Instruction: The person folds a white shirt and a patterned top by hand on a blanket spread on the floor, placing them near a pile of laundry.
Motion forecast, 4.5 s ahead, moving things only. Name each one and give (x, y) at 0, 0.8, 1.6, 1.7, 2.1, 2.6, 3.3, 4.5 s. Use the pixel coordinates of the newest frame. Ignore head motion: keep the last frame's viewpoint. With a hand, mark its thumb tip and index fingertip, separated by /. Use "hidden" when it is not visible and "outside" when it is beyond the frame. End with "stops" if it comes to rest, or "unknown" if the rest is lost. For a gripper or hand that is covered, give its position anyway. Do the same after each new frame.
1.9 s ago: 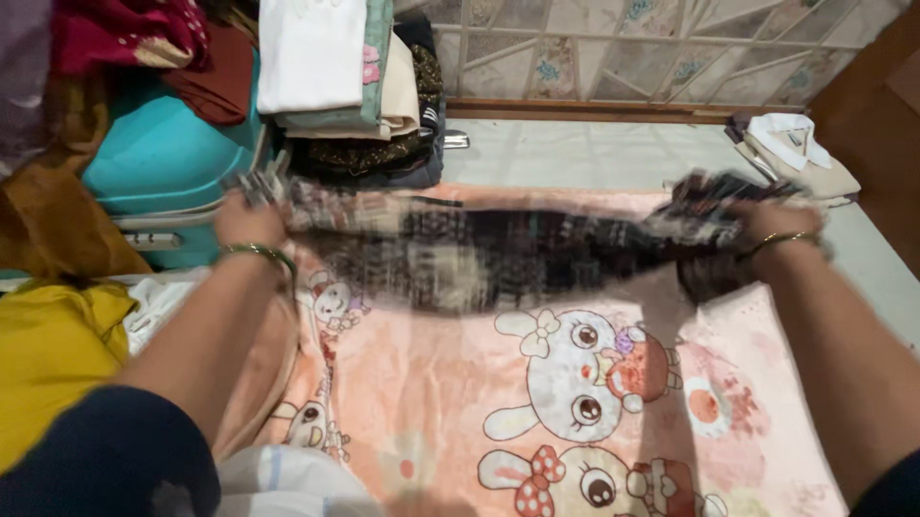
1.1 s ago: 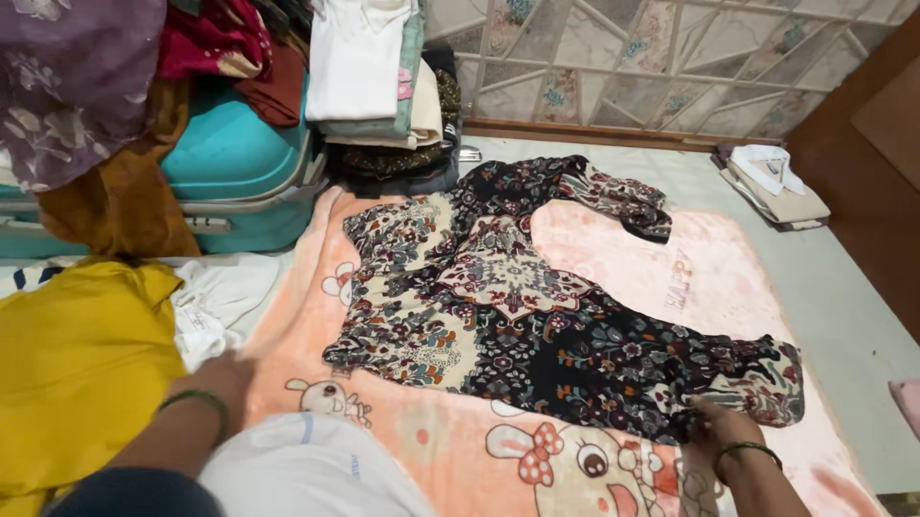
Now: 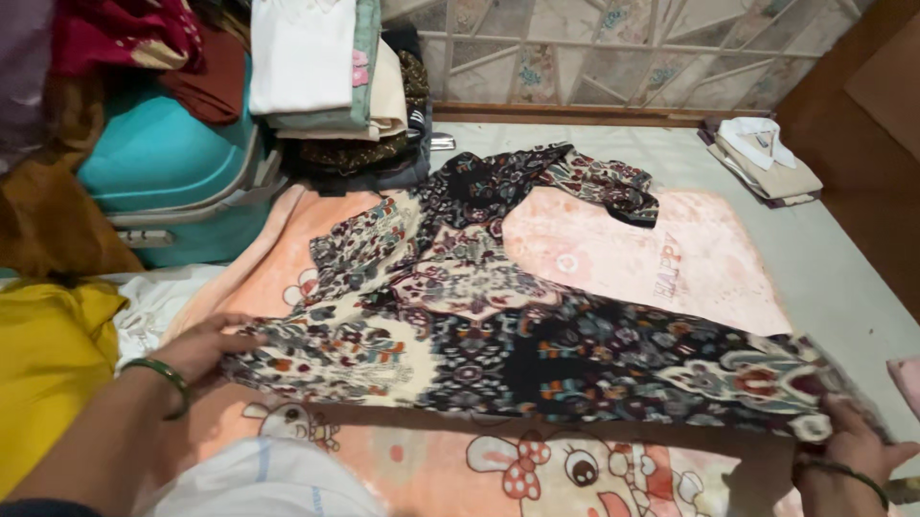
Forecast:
black floral patterned garment: (489, 323) (475, 321) (490, 345) (488, 340) (479, 340) (487, 335) (507, 333) (507, 333)
left hand: (266, 336)/(268, 330) (247, 342)/(243, 296) (304, 354)/(294, 329) (377, 358)/(372, 320) (566, 451)/(574, 385) (561, 456)/(567, 393) (555, 457)/(562, 397) (557, 463)/(569, 395)
right hand: (816, 390)/(828, 379) (790, 394)/(839, 362) (807, 460)/(842, 447) (808, 455)/(848, 446) (825, 483)/(847, 478) (782, 340)/(754, 326) (568, 398)/(568, 349) (794, 449)/(825, 409)

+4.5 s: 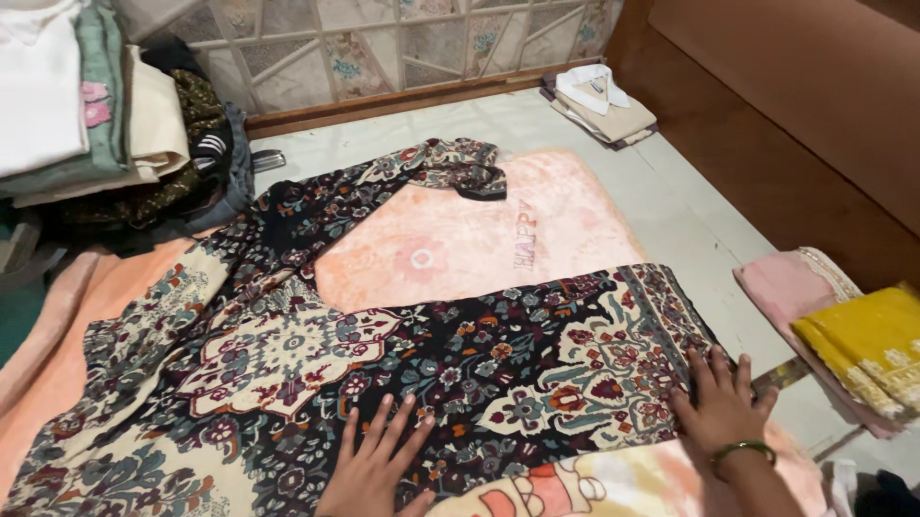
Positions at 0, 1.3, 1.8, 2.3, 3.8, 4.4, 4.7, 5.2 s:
black floral patterned garment: (359, 366) (359, 366) (345, 351) (313, 332) (306, 379) (317, 317) (317, 317) (290, 322)
left hand: (433, 493)/(427, 417) (242, 376)/(222, 325) (121, 401)/(88, 390) (90, 381)/(67, 378) outside/(14, 455) (126, 333)/(131, 327) (115, 326)/(130, 320) (88, 333)/(73, 326)
right hand: (666, 390)/(684, 342) (603, 358)/(619, 314) (518, 351)/(531, 321) (228, 388)/(258, 322) outside (256, 373)/(249, 358) (142, 278)/(128, 258) (135, 308)/(127, 292)

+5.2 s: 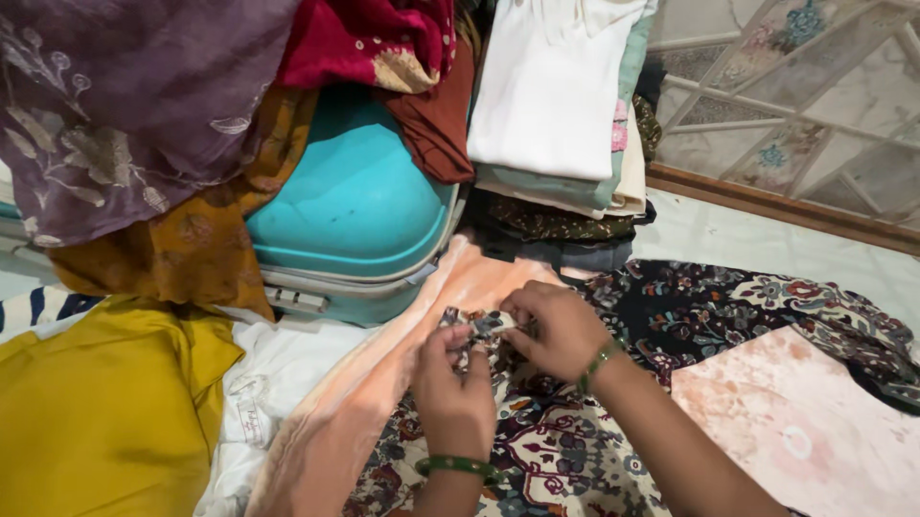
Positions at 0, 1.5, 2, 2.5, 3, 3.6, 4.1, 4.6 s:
black floral patterned garment: (625, 438) (681, 492) outside outside outside outside outside outside
left hand: (481, 351)/(466, 331) (447, 353)/(459, 331) outside outside/(359, 514) outside outside outside outside
right hand: (518, 343)/(514, 320) outside outside outside outside (827, 509)/(844, 515) outside outside

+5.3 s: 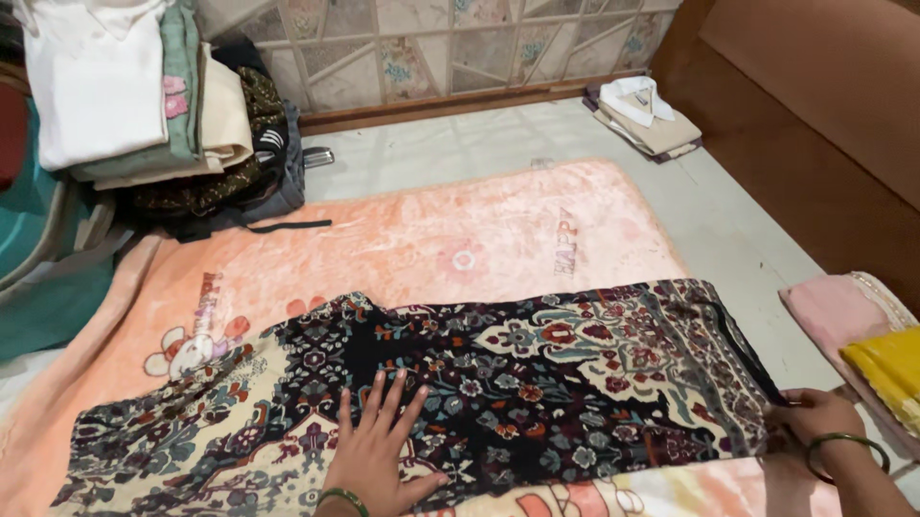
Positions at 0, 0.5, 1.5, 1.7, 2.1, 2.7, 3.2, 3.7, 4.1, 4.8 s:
black floral patterned garment: (424, 395) (423, 398) (423, 397) (422, 397) (422, 397) (422, 397) (422, 397) (422, 397) (422, 397) (404, 374)
left hand: (445, 478)/(420, 385) (422, 380)/(417, 339) (378, 318)/(363, 297) (390, 328)/(383, 302) (455, 383)/(437, 316) (487, 411)/(473, 344) (528, 477)/(522, 397) (468, 432)/(464, 374) (271, 359)/(268, 339) (253, 328)/(251, 308)
right hand: (770, 400)/(786, 389) (669, 307)/(656, 282) (709, 289)/(721, 291) (686, 295)/(710, 288) (483, 398)/(470, 344) (544, 378)/(547, 334) (708, 388)/(733, 344) (536, 365)/(555, 329) (248, 509)/(228, 462) (346, 301)/(333, 273)

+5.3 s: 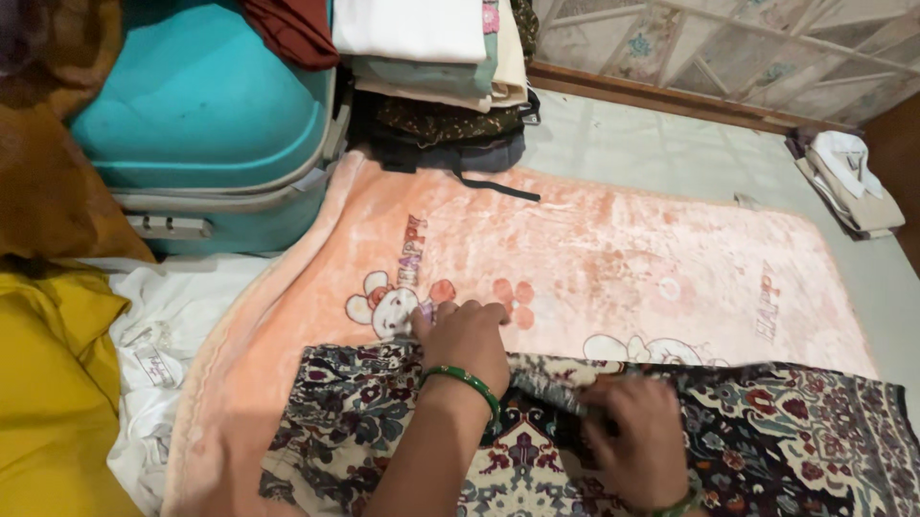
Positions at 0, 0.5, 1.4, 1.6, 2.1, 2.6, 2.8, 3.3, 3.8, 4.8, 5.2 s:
black floral patterned garment: (575, 438) (597, 452) (598, 469) (615, 473) (613, 475) (593, 468) (642, 483) (782, 507) (743, 478) (823, 492) (855, 498)
left hand: (483, 347)/(501, 326) (489, 347)/(491, 354) (302, 404)/(318, 366) (294, 412)/(310, 375) (322, 374)/(316, 379) (340, 433)/(298, 401) (394, 422)/(328, 378) (857, 488)/(775, 450) (747, 493)/(743, 420) (700, 437)/(668, 427) (718, 440)/(733, 403)
right hand: (588, 414)/(586, 398) (580, 467)/(580, 443) (570, 476)/(563, 450) (577, 483)/(569, 464) (561, 483)/(562, 473) (528, 489)/(537, 428) outside/(561, 424) (810, 501)/(796, 464) outside (660, 508)/(728, 442) outside/(735, 460)

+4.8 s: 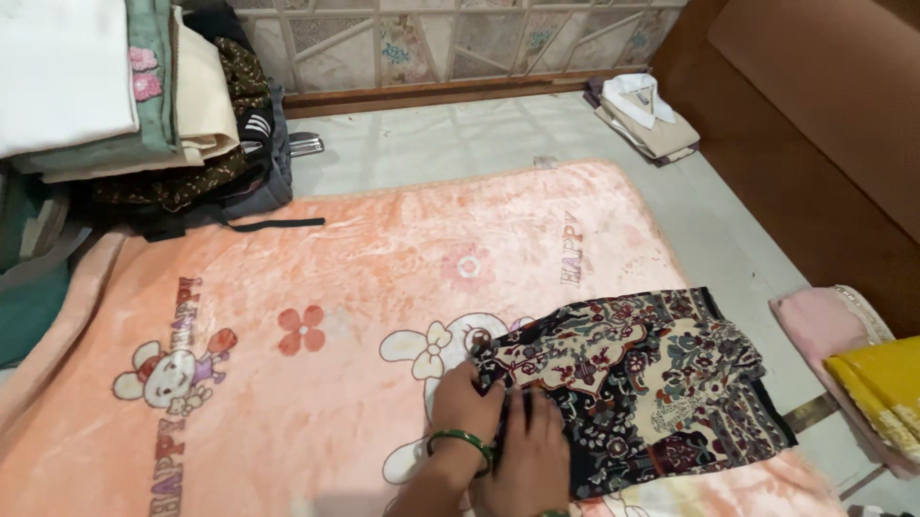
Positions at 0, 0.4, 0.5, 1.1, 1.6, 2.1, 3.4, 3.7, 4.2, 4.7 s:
black floral patterned garment: (625, 391) (643, 388) (645, 395) (442, 406) (429, 406) (440, 408) (541, 380) stops
left hand: (503, 382)/(481, 383) (508, 379)/(512, 342) (508, 372)/(524, 351) (263, 424)/(274, 371) (275, 410)/(263, 361) (278, 415)/(241, 400) (514, 479)/(522, 445) (517, 490)/(521, 469) (528, 373)/(507, 315) (506, 397)/(476, 346)
right hand: (474, 461)/(518, 378) (533, 455)/(537, 391) (543, 451)/(540, 387) outside/(262, 499) (458, 388)/(478, 339) (347, 437)/(369, 374) (619, 376)/(605, 348) (612, 390)/(606, 352) (532, 362)/(537, 316) (597, 358)/(623, 340)

